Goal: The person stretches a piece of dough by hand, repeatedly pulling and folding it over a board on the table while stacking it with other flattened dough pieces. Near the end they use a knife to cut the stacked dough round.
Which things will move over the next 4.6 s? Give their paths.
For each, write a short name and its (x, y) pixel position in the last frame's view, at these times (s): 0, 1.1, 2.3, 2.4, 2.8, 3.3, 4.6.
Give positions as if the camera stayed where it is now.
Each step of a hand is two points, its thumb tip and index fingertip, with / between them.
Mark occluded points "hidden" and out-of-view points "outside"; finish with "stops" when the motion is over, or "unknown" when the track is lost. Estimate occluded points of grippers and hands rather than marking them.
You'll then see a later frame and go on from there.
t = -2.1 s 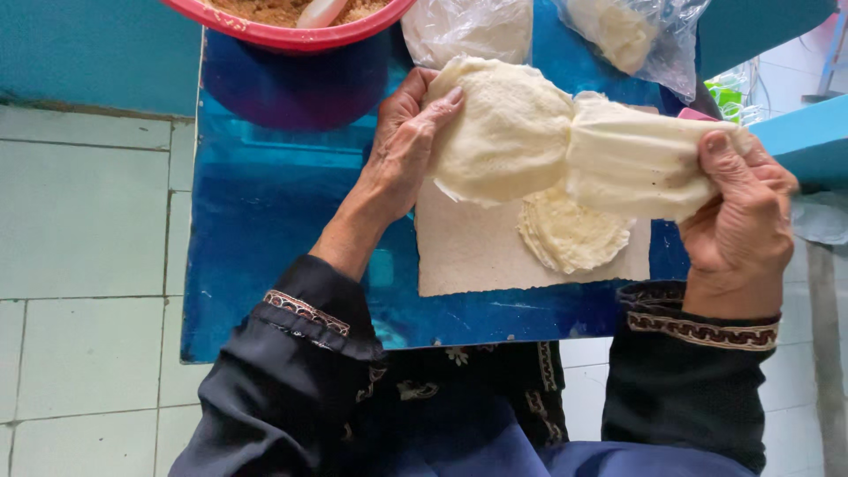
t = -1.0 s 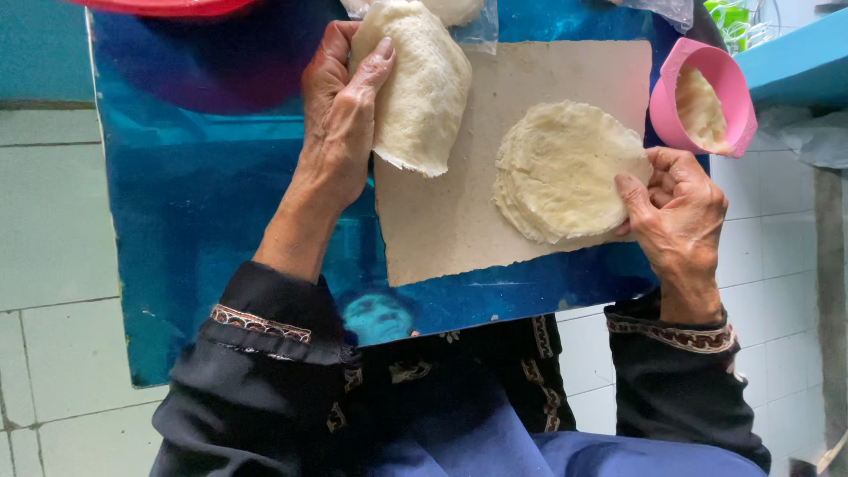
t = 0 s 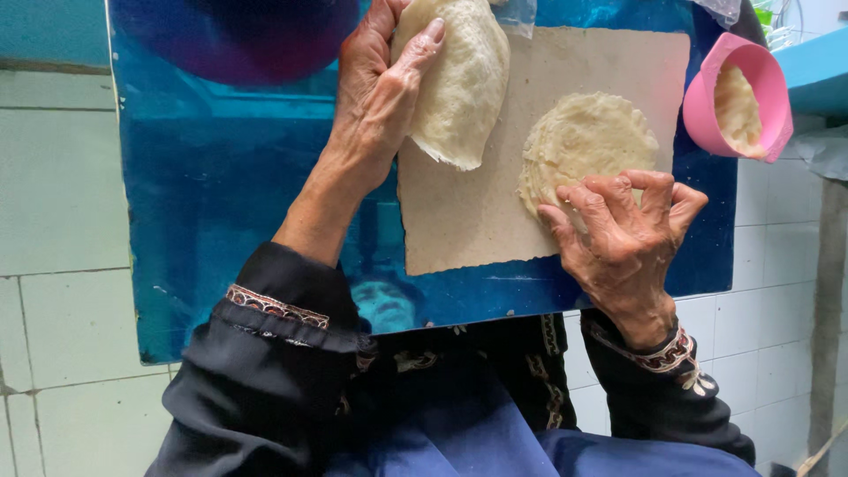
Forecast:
bunch of thin dough wrappers: (454, 80) (461, 85) (517, 66) (515, 62) (520, 67) (487, 31) (498, 32)
thin round dough wrapper: (592, 156) (581, 156) (587, 186) stops
left hand: (440, 25)/(442, 17) (445, 30)/(447, 6) (490, 85)/(495, 82) (475, 61)/(485, 63) (518, 129)/(505, 66) (477, 53)/(494, 34) (496, 96)/(497, 39)
right hand: (548, 207)/(568, 199) (538, 203)/(554, 196) (498, 120)/(525, 76) (488, 154)/(528, 90) (552, 90)/(550, 85) (511, 109)/(542, 58) (519, 90)/(529, 82)

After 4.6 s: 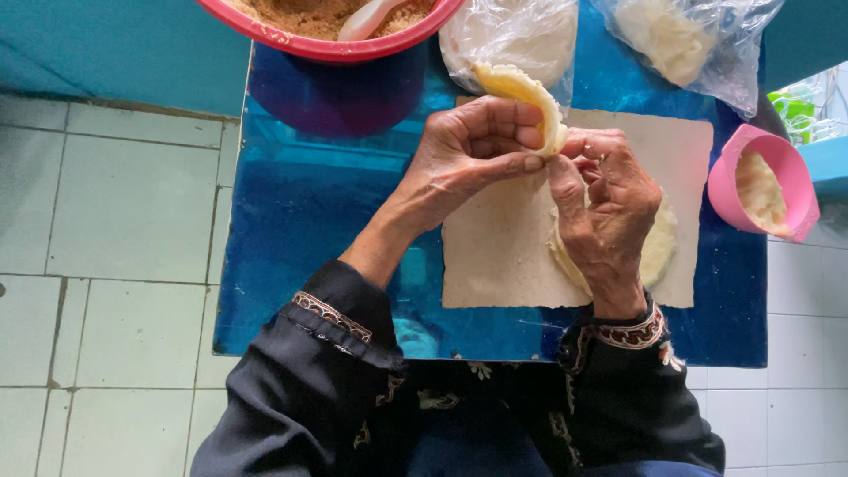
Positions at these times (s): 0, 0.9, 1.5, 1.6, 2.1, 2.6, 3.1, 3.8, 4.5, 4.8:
bunch of thin dough wrappers: (539, 113) (543, 122) (531, 124) (528, 119) (522, 116) (533, 144) (504, 142) (510, 144) (522, 138) (531, 123)
thin round dough wrapper: hidden hidden (565, 127) (574, 118) (611, 107) (703, 172) (641, 219) (615, 230) (612, 233) (607, 234)
left hand: (535, 161)/(538, 118) (547, 175)/(542, 133) (530, 136)/(532, 120) (532, 133)/(527, 117) (512, 110)/(518, 73) (511, 118)/(521, 93) (502, 114)/(510, 100) (512, 120)/(517, 95) (515, 168)/(527, 101) (532, 162)/(534, 99)
right hand: (554, 158)/(563, 153) (566, 168)/(560, 161) (568, 151)/(572, 141) (587, 141)/(588, 133) (670, 104)/(661, 106) (823, 140)/(806, 129) (721, 188)/(709, 185) (666, 219)/(692, 191) (604, 180)/(600, 172) (542, 206)/(561, 172)

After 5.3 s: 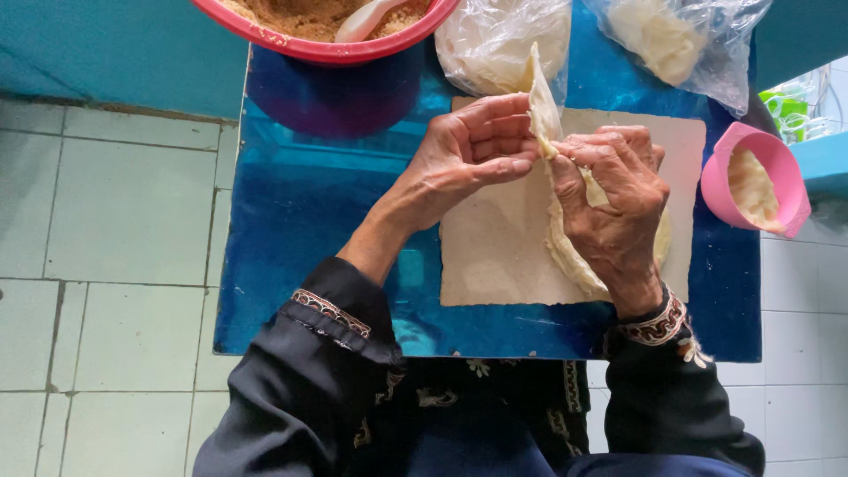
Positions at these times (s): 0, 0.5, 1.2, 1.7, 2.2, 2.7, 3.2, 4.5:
bunch of thin dough wrappers: (543, 117) (539, 122) (535, 127) (537, 130) (539, 127) (520, 143) (504, 136) (518, 150)
thin round dough wrapper: hidden hidden hidden hidden (563, 143) (564, 145) (545, 165) (598, 182)
left hand: (528, 163)/(532, 101) (532, 163)/(538, 113) (540, 171)/(539, 123) (531, 155)/(533, 118) (531, 150)/(532, 147) (517, 124)/(514, 123) (501, 108)/(518, 87) (514, 113)/(525, 103)
right hand: (550, 159)/(559, 150) (547, 155)/(551, 146) (551, 164)/(544, 159) (570, 143)/(565, 141) (572, 137)/(569, 128) (586, 143)/(584, 129) (588, 152)/(569, 124) (641, 175)/(642, 165)

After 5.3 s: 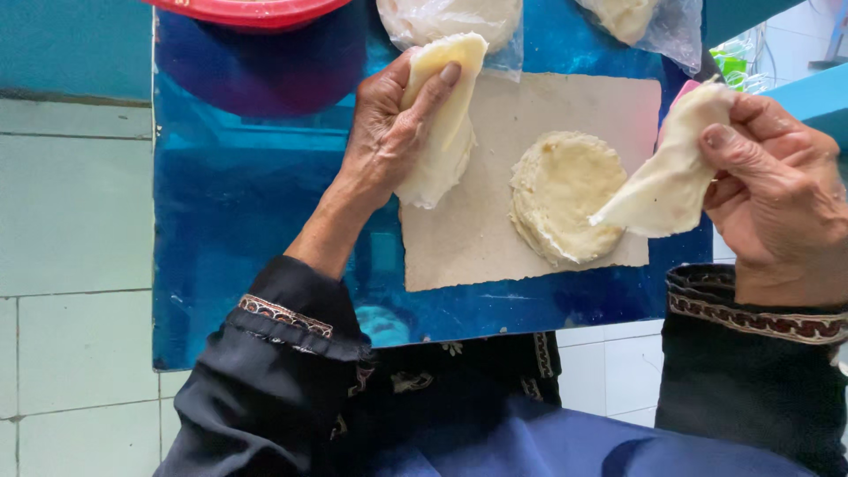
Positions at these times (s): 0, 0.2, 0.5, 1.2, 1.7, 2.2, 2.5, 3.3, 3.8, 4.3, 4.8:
bunch of thin dough wrappers: (440, 119) (440, 121) (439, 122) (440, 125) (464, 113) (495, 108) (495, 107) (484, 111) stops
thin round dough wrapper: (668, 170) (592, 182) (586, 194) (574, 199) stops
left hand: (457, 72)/(464, 66) (461, 76)/(467, 70) (462, 75)/(465, 71) (469, 83)/(464, 70) (468, 122)/(479, 66) (478, 130)/(492, 75) (491, 129)/(506, 97) (473, 100)/(490, 114) (499, 138)/(497, 113) (493, 130)/(495, 115) (494, 126)/(493, 112)
right hand: (723, 134)/(705, 109) (652, 157)/(643, 139) (630, 192)/(634, 165) (553, 182)/(568, 179) (538, 169)/(558, 138) (509, 148)/(508, 144) (495, 146)/(508, 121) (517, 124)/(512, 119) (515, 129)/(512, 124) (530, 126)/(517, 117) (543, 122)/(537, 113)

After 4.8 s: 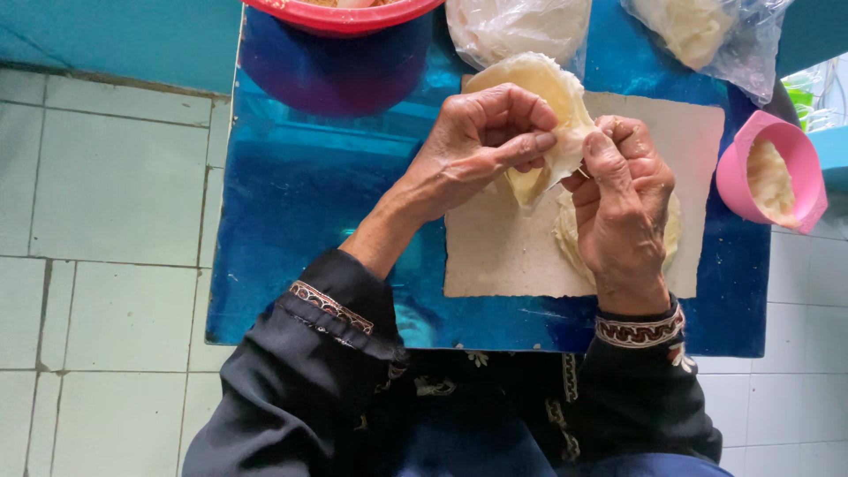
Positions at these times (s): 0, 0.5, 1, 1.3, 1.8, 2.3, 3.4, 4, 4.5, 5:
bunch of thin dough wrappers: (543, 126) (545, 128) (544, 130) (573, 286) (567, 361) (577, 372) (527, 381) (521, 367) (522, 407) (503, 400)
thin round dough wrapper: hidden hidden hidden hidden hidden hidden (589, 385) (568, 383) (565, 416) (572, 413)
left hand: (550, 140)/(550, 127) (552, 135)/(555, 124) (549, 147)/(545, 135) (581, 281)/(570, 260) (566, 372)/(548, 340) (577, 389)/(568, 375) (500, 356)/(498, 350) (540, 380)/(521, 342) (527, 386)/(522, 373) (495, 360)/(485, 345)
right hand: (601, 140)/(595, 131) (589, 135)/(584, 121) (574, 147)/(570, 141) (617, 299)/(604, 259) (583, 374)/(581, 362) (601, 405)/(598, 343) (584, 373)/(570, 360) (560, 380)/(551, 357) (558, 412)/(542, 360) (588, 405)/(564, 389)

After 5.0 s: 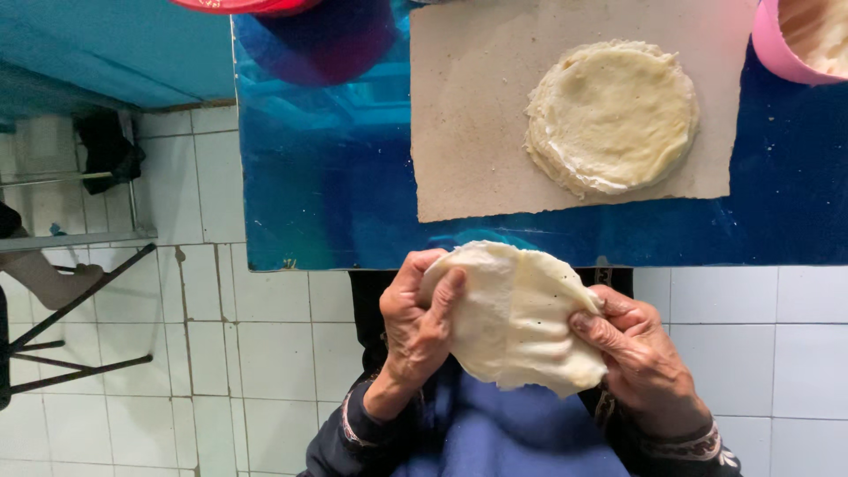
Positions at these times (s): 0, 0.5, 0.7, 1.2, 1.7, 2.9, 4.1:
bunch of thin dough wrappers: (470, 307) (409, 190) (422, 169) (432, 174) (434, 173) (430, 115) (461, 129)
thin round dough wrapper: (554, 322) (727, 295) (687, 200) (617, 116) (613, 115) (594, 119) (594, 119)
left hand: (459, 272)/(455, 261) (396, 148)/(400, 141) (406, 118)/(406, 113) (421, 129)/(415, 125) (423, 129)/(418, 126) (419, 162)/(413, 90) (464, 159)/(454, 135)
right hand: (581, 318)/(563, 305) (756, 271)/(737, 252) (749, 197)/(728, 171) (654, 120)/(674, 85) (649, 116)/(692, 59) (454, 158)/(452, 137) (471, 149)/(473, 142)

